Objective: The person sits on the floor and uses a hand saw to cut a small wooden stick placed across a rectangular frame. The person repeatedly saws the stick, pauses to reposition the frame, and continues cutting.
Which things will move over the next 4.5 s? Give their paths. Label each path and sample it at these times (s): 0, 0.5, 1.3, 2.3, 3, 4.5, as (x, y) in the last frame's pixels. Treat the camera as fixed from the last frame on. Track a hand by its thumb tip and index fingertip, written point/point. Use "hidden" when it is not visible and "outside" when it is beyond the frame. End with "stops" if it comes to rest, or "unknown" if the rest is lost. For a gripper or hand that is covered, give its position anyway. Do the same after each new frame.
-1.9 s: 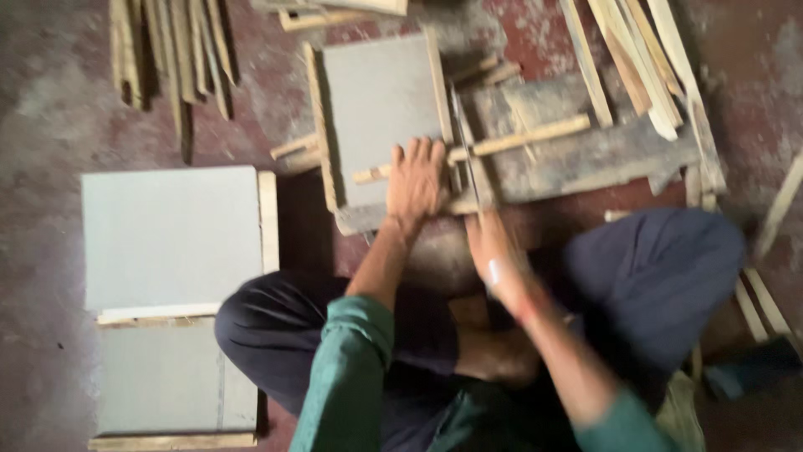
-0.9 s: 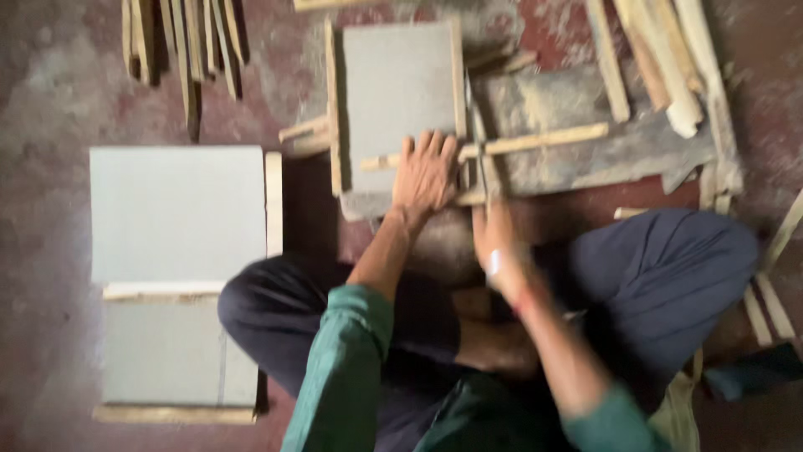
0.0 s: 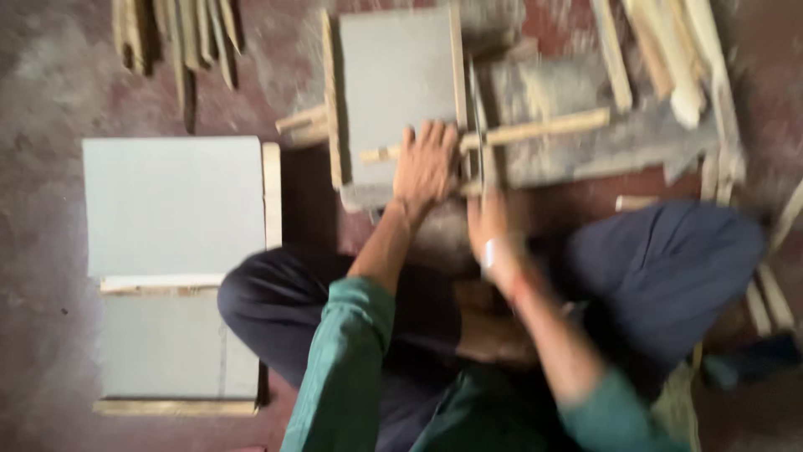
hand saw with wooden handle: (481, 144) (483, 175) (481, 158) (473, 99) (480, 132) (482, 151)
thin wooden stick: (474, 139) (474, 149) (469, 121) (473, 134) (473, 139) (475, 144)
left hand: (461, 156)/(450, 137) (451, 157)/(447, 138) (447, 148)/(443, 135) (463, 151)/(452, 141) (463, 173)/(452, 146) (459, 159)/(452, 148)
right hand: (471, 198)/(485, 183) (470, 178)/(478, 171) (469, 220)/(477, 223) (475, 153)/(479, 151) (479, 187)/(484, 190) (477, 198)/(481, 209)

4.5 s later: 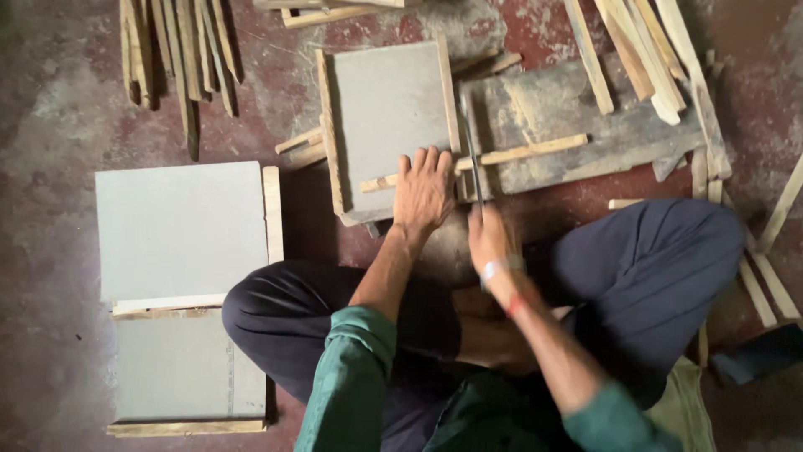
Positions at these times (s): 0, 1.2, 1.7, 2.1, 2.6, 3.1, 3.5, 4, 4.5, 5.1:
hand saw with wooden handle: (474, 169) (564, 154) (574, 87) (549, 93) (552, 107) (615, 135) stops
wooden frame with grey panel: (389, 126) (389, 126) (389, 126) (389, 126) (389, 126) (389, 126) (389, 126) (400, 126) (424, 126) (431, 128)
thin wooden stick: (467, 163) (416, 184) (415, 190) (415, 191) (412, 194) (413, 194) (418, 200) (408, 209) (377, 204) (365, 179)
short wooden stick: hidden (551, 136) (551, 136) (551, 136) (551, 136) (551, 136) (551, 136) (543, 137) (528, 112) (492, 86)
left hand: (452, 178)/(446, 168) (450, 185)/(448, 169) (445, 193)/(440, 178) (440, 192)/(444, 181) (440, 196)/(445, 184) (442, 198)/(446, 179) (442, 199)/(446, 184) (481, 187)/(441, 171) (432, 223)/(434, 204) (416, 218)/(423, 206)
right hand: (474, 215)/(479, 226) (540, 177)/(553, 174) (550, 98)/(561, 79) (542, 102)/(540, 79) (547, 116)/(528, 81) (476, 200)/(468, 174) (474, 195)/(467, 179) (544, 135)/(533, 118) (523, 113)/(519, 93) (485, 86)/(484, 67)

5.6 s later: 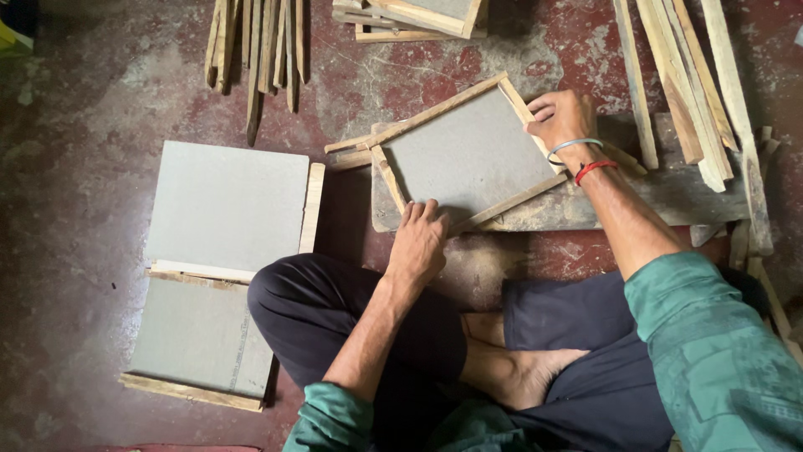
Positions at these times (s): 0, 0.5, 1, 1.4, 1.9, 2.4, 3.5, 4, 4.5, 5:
wooden frame with grey panel: (467, 156) (461, 165) (457, 169) (446, 171) (450, 167) (453, 169) (453, 168) (449, 170) (446, 173) (445, 182)
short wooden stick: (531, 126) (533, 146) (543, 152) (540, 145) (533, 150) (536, 152) (531, 156) (526, 156) (566, 171) (627, 176)
left hand: (427, 238)/(441, 220) (411, 238)/(425, 220) (412, 245)/(445, 212) (525, 228)/(519, 210) (526, 224)/(520, 209) (526, 223)/(520, 208) (540, 220)/(519, 215) (535, 212)/(518, 211) (512, 235)/(511, 215) (432, 232)/(398, 208)
right hand: (528, 127)/(531, 108) (525, 149)/(533, 130) (535, 154)/(544, 141) (532, 149)/(543, 136) (528, 155)/(535, 144) (527, 154)/(535, 142) (523, 157)/(530, 147) (518, 160)/(528, 147) (562, 167)/(563, 156) (597, 191)/(623, 173)

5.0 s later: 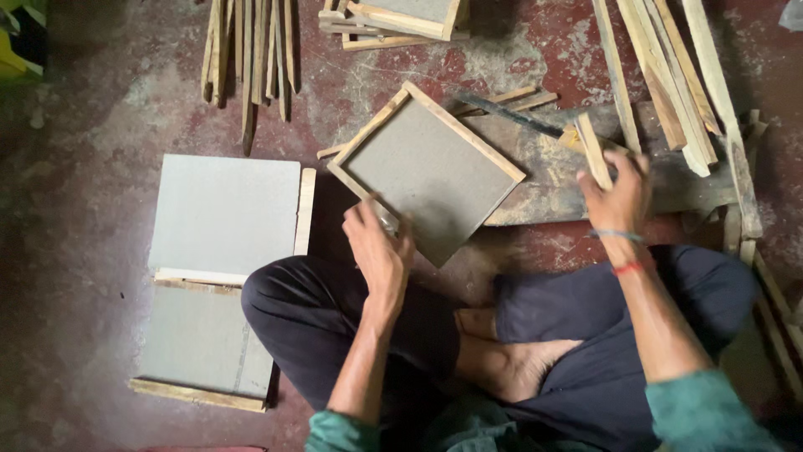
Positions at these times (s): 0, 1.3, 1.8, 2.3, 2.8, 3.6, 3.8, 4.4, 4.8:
hand saw with wooden handle: (552, 131) (615, 170) (590, 157) (618, 153) (631, 185) (630, 184) (676, 169) (721, 193) (663, 192)
wooden frame with grey panel: (427, 173) (441, 166) (430, 181) (449, 170) (453, 179) (475, 176) (471, 173) (484, 192) (468, 177)
thin wooden stick: (373, 127) (373, 127) (373, 127) (373, 127) (455, 239) (425, 127) stops
short wooden stick: (596, 156) (601, 202) (573, 211) (577, 215) (581, 232) (560, 234) (568, 228) (609, 248) (573, 248)
left hand: (414, 221)/(380, 200) (425, 230)/(431, 208) (491, 170)/(475, 164) (487, 240)/(475, 201) (455, 241)/(451, 225) (498, 234)/(481, 196) (500, 229)/(475, 189) (439, 233)/(438, 208) (452, 228)/(452, 176)
right hand: (577, 176)/(601, 156) (574, 196)/(578, 206) (555, 193)/(550, 204) (567, 197)/(554, 200) (572, 213)/(562, 220) (552, 218)/(547, 225) (563, 212)/(556, 218) (604, 231)/(595, 237) (565, 231)/(558, 237)

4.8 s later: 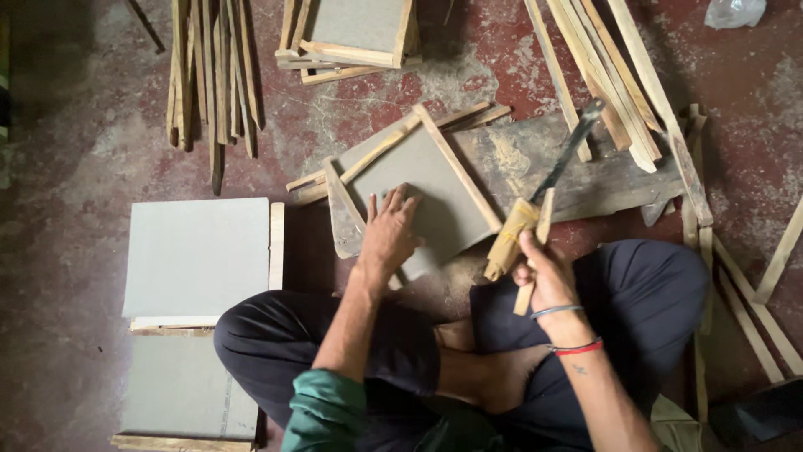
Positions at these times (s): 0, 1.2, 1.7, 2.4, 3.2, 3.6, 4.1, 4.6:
hand saw with wooden handle: (537, 198) (617, 170) (494, 215) (485, 177) (472, 184) (481, 186) (468, 186) (462, 182)
wooden frame with grey panel: (412, 195) (392, 187) stops
short wooden stick: (536, 251) (427, 213) (422, 218) (419, 215) (419, 215) (417, 213) (415, 209) (411, 207)
left hand: (421, 244)/(415, 192) (394, 226)/(400, 213) (438, 218)/(443, 203) (424, 220)/(444, 195) (436, 215)/(443, 197) (433, 221)/(438, 198) (440, 209)/(443, 189) (438, 204)/(437, 191)
right hand: (526, 235)/(521, 241) (591, 196)/(582, 188) (472, 261)/(493, 253) (465, 228)/(489, 224) (460, 235)/(472, 228) (474, 228)/(481, 225) (468, 226)/(477, 220) (467, 226)/(475, 220)

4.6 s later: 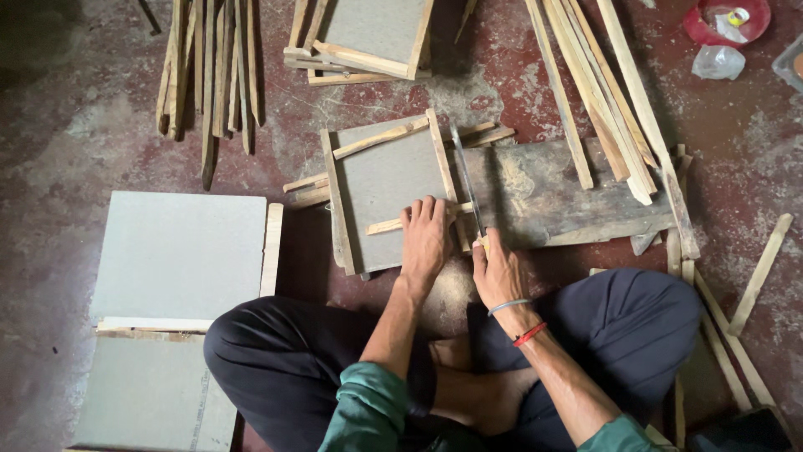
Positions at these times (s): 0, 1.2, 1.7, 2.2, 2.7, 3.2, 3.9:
left hand: (448, 218)/(448, 205) (461, 211)/(448, 210) stops
right hand: (475, 243)/(483, 237) (481, 248)/(488, 237) (479, 249)/(486, 241) (475, 260)/(485, 250) (472, 259)/(484, 244) (483, 240)/(492, 238) (476, 218)/(485, 217)

